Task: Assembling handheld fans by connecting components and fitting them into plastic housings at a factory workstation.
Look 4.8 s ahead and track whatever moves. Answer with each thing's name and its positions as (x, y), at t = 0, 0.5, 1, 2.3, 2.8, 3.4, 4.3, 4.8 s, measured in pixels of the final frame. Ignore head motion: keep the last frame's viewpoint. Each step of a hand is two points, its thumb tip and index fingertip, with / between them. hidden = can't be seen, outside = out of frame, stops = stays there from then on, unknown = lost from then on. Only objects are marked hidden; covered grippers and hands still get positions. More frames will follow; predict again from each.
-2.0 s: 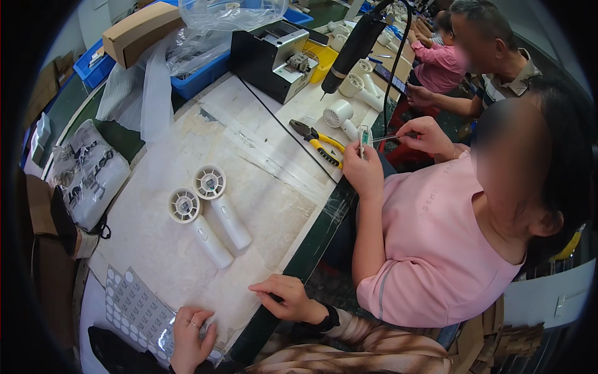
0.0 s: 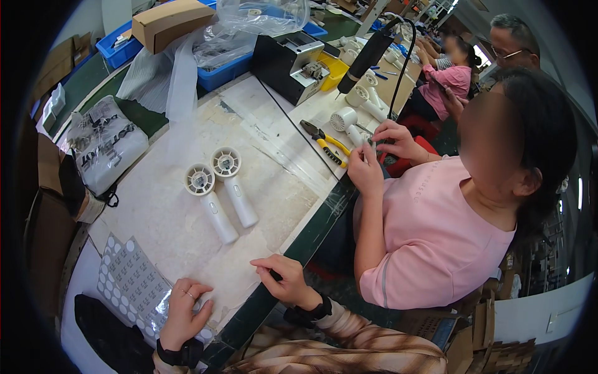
white handheld fan: (210, 202) (210, 202) (210, 202) (213, 194) (140, 317) (115, 316) (117, 319) (114, 310)
white handheld fan: (234, 186) (234, 186) (234, 186) (234, 186) (234, 186) (249, 167) (158, 261) (137, 262)
left hand: (208, 303)/(207, 293) (208, 304)/(208, 293) (208, 302)/(207, 291) (205, 360)/(190, 342) (158, 323)/(140, 291) (128, 323)/(123, 303) (126, 323)/(125, 305) (118, 313)/(123, 303)

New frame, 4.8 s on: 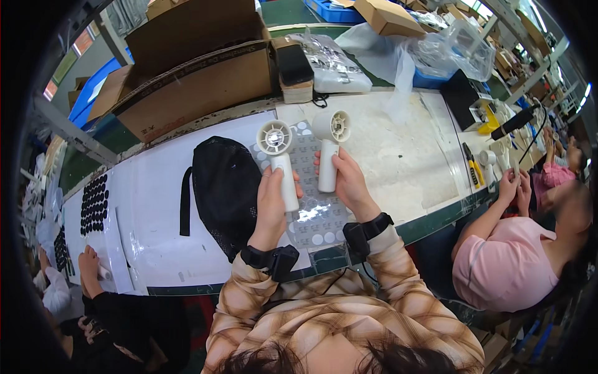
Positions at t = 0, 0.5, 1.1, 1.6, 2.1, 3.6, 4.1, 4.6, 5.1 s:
white handheld fan: (330, 150) (328, 151) (328, 152) (330, 152) (329, 154) (329, 155) (311, 159) (305, 161) (303, 160)
right hand: (334, 155)/(323, 144) (331, 158)/(323, 144) (332, 157)/(323, 145) (333, 155)/(326, 147) (333, 156)/(325, 152) (330, 163)/(327, 151) (312, 169)/(309, 153) (306, 176)/(312, 152) (304, 176)/(311, 151)

